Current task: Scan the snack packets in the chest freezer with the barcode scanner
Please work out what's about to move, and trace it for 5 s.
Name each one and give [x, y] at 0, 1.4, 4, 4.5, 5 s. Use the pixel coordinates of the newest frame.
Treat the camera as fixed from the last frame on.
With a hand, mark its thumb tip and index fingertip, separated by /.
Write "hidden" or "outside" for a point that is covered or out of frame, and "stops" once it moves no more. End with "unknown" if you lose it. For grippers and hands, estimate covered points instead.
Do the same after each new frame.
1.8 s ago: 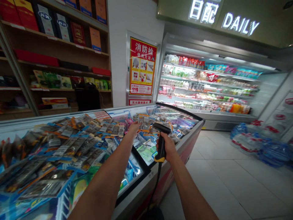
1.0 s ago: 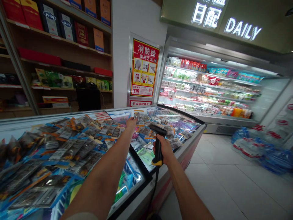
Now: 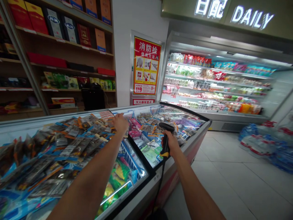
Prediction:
black and yellow barcode scanner: [166, 138] [161, 143] [159, 139] [159, 137] [163, 137]
left hand: [124, 119]/[123, 114] [138, 119]/[138, 111] [143, 130]/[145, 125] [144, 129]/[145, 125] unknown
right hand: [165, 130]/[164, 134] [159, 133]/[157, 137] [157, 129]/[155, 133] [158, 128]/[156, 132] [163, 129]/[161, 133]

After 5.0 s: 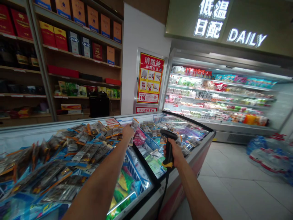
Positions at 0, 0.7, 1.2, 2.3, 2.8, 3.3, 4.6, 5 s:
black and yellow barcode scanner: [168, 147] [170, 146] [173, 145] [168, 145] [166, 146] [171, 146] [177, 145] [173, 145]
clear snack packet with orange trim: [142, 129] [132, 125] hidden hidden hidden hidden hidden hidden
clear snack packet with orange trim: hidden hidden hidden [148, 132] [149, 133] [138, 130] hidden hidden
right hand: [168, 138]/[166, 142] [169, 138]/[167, 142] [172, 137]/[170, 141] [166, 137]/[164, 140] [165, 136]/[162, 140] [169, 137]/[167, 140] [176, 137]/[173, 141] [172, 136]/[169, 140]

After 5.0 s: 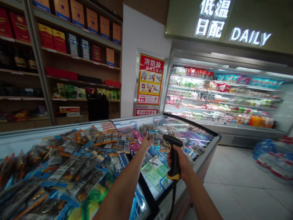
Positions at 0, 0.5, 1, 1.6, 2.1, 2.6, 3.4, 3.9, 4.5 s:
black and yellow barcode scanner: [174, 156] [172, 157] [168, 157] [172, 158] [175, 157] [188, 159] [193, 161] [183, 162] [172, 162]
clear snack packet with orange trim: [153, 138] [153, 139] [152, 139] [151, 137] [145, 134] [129, 136] hidden hidden hidden
clear snack packet with orange trim: hidden hidden hidden hidden hidden hidden [170, 157] [159, 148] [152, 139]
left hand: [152, 144]/[153, 136] [151, 144]/[154, 137] [151, 144]/[154, 136] [150, 143]/[153, 134] [144, 139]/[146, 133] [140, 136]/[141, 131] [171, 155]/[165, 152] [158, 147]/[157, 141] [151, 141]/[150, 134]
right hand: [173, 145]/[170, 149] [170, 145]/[167, 150] [166, 145]/[163, 150] [171, 145]/[168, 150] [174, 146]/[170, 150] [187, 150]/[185, 153] [191, 150]/[189, 154] [181, 150]/[179, 155] [171, 149]/[168, 154]

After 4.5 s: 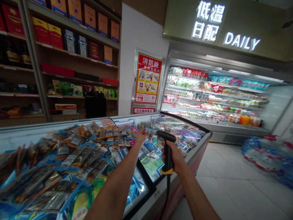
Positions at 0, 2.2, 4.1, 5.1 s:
black and yellow barcode scanner: [168, 151] [177, 149] [176, 149] [185, 151]
clear snack packet with orange trim: hidden [151, 133] [131, 132] hidden
left hand: [149, 135]/[148, 129] [151, 136]/[150, 136] [128, 131]/[129, 130] [158, 140]/[154, 137]
right hand: [167, 141]/[164, 145] [176, 140]/[174, 143] [175, 140]/[172, 144] [183, 142]/[181, 145]

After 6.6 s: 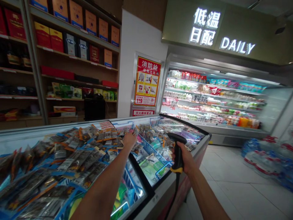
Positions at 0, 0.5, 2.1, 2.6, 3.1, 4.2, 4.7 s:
black and yellow barcode scanner: [178, 152] [186, 153] [164, 154] [168, 151] [177, 151] [190, 152] [182, 154]
clear snack packet with orange trim: hidden hidden [144, 131] [136, 129] [124, 133] hidden hidden
left hand: [135, 134]/[135, 136] [134, 134]/[133, 131] [142, 135]/[141, 135] [134, 131]/[133, 131] [124, 128]/[122, 127] [170, 149]/[170, 147] unknown
right hand: [176, 142]/[174, 146] [184, 144]/[183, 148] [163, 143]/[160, 148] [167, 142]/[164, 146] [176, 142]/[174, 146] [189, 143]/[186, 147] [181, 143]/[178, 147]

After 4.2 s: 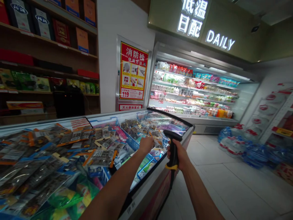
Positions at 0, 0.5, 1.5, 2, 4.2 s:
black and yellow barcode scanner: [173, 149] [164, 152] [155, 152] [163, 150] [155, 152]
clear snack packet with orange trim: [152, 137] hidden hidden [98, 133] hidden
right hand: [172, 140]/[170, 144] [163, 141]/[160, 145] [153, 141]/[151, 145] [162, 141]/[159, 145] [154, 142]/[151, 146]

